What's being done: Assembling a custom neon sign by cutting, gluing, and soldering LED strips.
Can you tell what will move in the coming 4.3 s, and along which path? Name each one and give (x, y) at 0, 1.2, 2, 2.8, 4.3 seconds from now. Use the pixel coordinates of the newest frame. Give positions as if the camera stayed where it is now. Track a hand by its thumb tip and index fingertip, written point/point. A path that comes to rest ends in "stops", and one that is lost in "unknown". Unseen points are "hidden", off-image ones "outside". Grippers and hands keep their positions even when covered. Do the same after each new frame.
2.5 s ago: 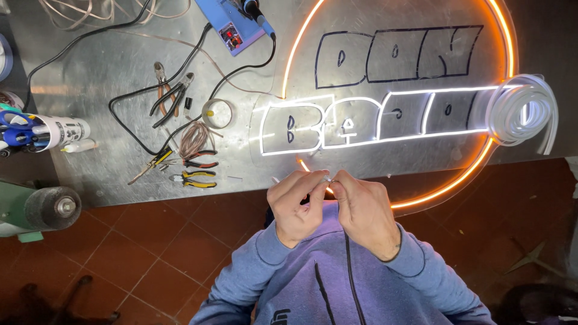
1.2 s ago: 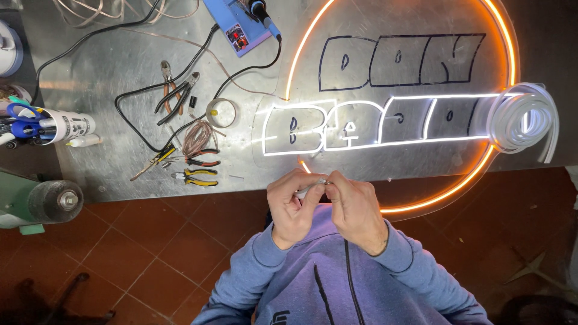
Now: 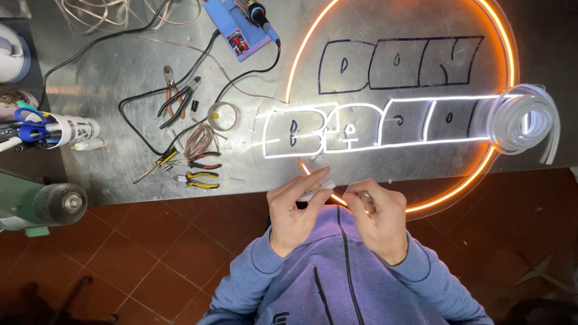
short white LED neon strip: (312, 192) (321, 191) (319, 195) (343, 194) (353, 208)
metal craft knife: (365, 196) (352, 188) (348, 194) (362, 199) (366, 208)
left hand: (330, 187)/(329, 170) (345, 206)/(350, 200) (345, 206)/(350, 199) (351, 197)/(346, 194) (357, 213)/(355, 204)
right hand: (345, 194)/(346, 199) (339, 197)/(341, 206) (339, 200)/(345, 204) (371, 202)/(355, 197) (374, 208)/(355, 204)

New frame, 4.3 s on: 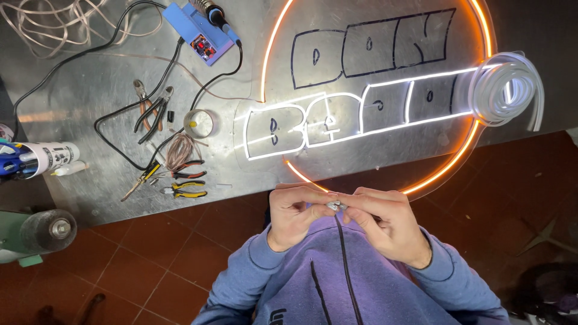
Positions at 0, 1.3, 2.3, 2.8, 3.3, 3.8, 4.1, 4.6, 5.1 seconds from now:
short white LED neon strip: (331, 206) (334, 201) (333, 199) (331, 198) (325, 196) (262, 184) (236, 179) (227, 174) (240, 172)
metal craft knife: (342, 206) (341, 201) (340, 200) (338, 199) (334, 195) (295, 152) (250, 142) (249, 161) (266, 154)
left hand: (336, 211)/(334, 201) (336, 206)/(335, 199) (335, 206)/(333, 196) (334, 205)/(331, 198) (331, 203)/(329, 193) (275, 180)/(272, 168) (237, 181)/(236, 176) (231, 177)/(228, 174) (240, 177)/(236, 171)
right hand: (349, 206)/(331, 203) (347, 204)/(332, 197) (345, 203)/(328, 193) (344, 203)/(329, 197) (342, 197)/(326, 203) (281, 156)/(282, 168) (243, 153)/(242, 152) (226, 175)/(228, 169) (243, 160)/(243, 156)

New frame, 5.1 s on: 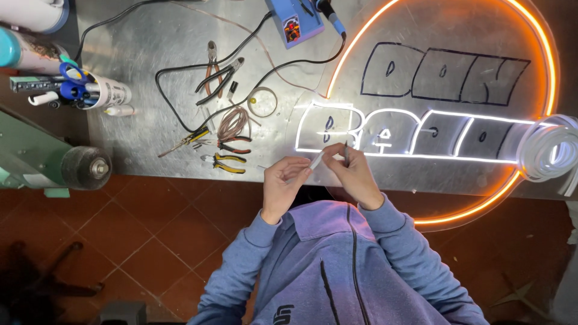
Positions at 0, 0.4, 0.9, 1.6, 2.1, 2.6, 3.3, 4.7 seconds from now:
short white LED neon strip: (313, 164) (340, 177) (340, 181) (362, 181) (368, 182) (362, 183) (319, 176) (274, 171)
metal craft knife: (347, 155) (378, 164) (376, 168) (397, 172) (404, 175) (395, 187) (349, 163) (296, 158)
left hand: (311, 170)/(308, 162) (245, 210)/(253, 214) (272, 258)/(272, 272) (267, 270)/(264, 279) (281, 268)/(273, 274) (318, 207)/(316, 193) (317, 191)/(309, 180) (264, 170)/(265, 166)
right hand: (323, 154)/(322, 150) (354, 161)/(351, 163) (353, 168)/(350, 169) (386, 173)/(382, 176) (401, 174)/(400, 175) (402, 169)/(401, 170) (336, 169)/(336, 167) (295, 166)/(295, 162)

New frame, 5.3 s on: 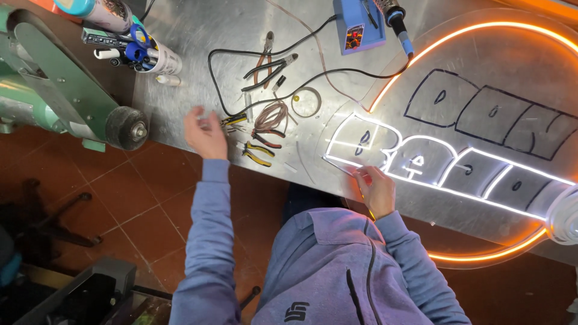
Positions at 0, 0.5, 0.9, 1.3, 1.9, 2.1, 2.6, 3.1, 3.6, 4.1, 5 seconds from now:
metal craft knife: (344, 162) (343, 170) (349, 173) stops
small glue bottle: (169, 80) (176, 81) (347, 151) (415, 160) (461, 109) (459, 103) (448, 108) (451, 106) (455, 101) (457, 93) (473, 77)
left hand: (214, 112)/(201, 106) (178, 77)/(173, 75) (353, 156)/(347, 144) (425, 160)/(430, 149) (398, 178)/(402, 176) (392, 182)/(393, 179) stops
right hand: (355, 175)/(358, 172) (363, 180)/(366, 176) (373, 166)/(366, 153) (423, 158)/(413, 148) (469, 106)/(467, 98) (463, 106)/(467, 96) (450, 113)/(456, 98) (453, 110)/(460, 98) (459, 101)/(459, 93) (460, 99)/(471, 86) (476, 79)/(487, 69)

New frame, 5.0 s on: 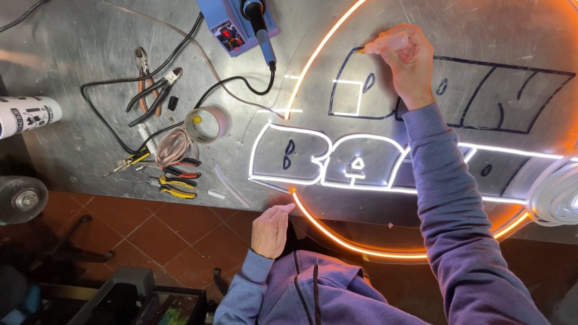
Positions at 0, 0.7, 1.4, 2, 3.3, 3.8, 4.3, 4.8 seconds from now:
short white LED neon strip: (229, 186) (217, 183) (224, 218) (326, 126) (336, 80) stops
small glue bottle: (387, 43) (296, 137) (216, 164) (224, 165) stops
left hand: (285, 214)/(293, 206) (229, 194)/(219, 199) (227, 225)/(227, 223) (318, 149)/(316, 151) (332, 102)/(330, 103) (334, 101)/(331, 100) (333, 103)/(328, 101) (335, 106)/(330, 98)
right hand: (381, 52)/(393, 35) (292, 140)/(292, 131) (207, 179)/(205, 165) (346, 124)/(345, 104) (353, 60)/(349, 50) stops

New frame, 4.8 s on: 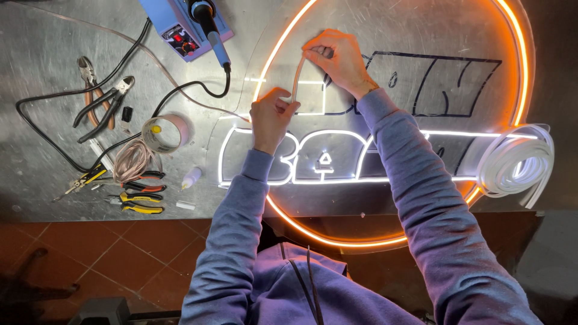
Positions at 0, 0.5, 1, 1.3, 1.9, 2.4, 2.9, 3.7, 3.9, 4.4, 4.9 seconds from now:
left hand: (297, 106)/(291, 100) (294, 108)/(293, 89) (293, 108)/(296, 77) (294, 106)/(297, 78) (293, 106)/(297, 78) (293, 105)/(298, 77) (292, 105)/(297, 70) (290, 103)/(302, 61) stops
right hand: (307, 56)/(305, 52) (306, 56)/(305, 52) (308, 57)/(306, 54) (309, 56)/(306, 54) (309, 55)/(307, 53) (310, 55)/(308, 53) (310, 55)/(308, 53) (311, 56)/(308, 53) (311, 55)/(308, 53) (321, 49)/(315, 45) (316, 54)/(317, 50)

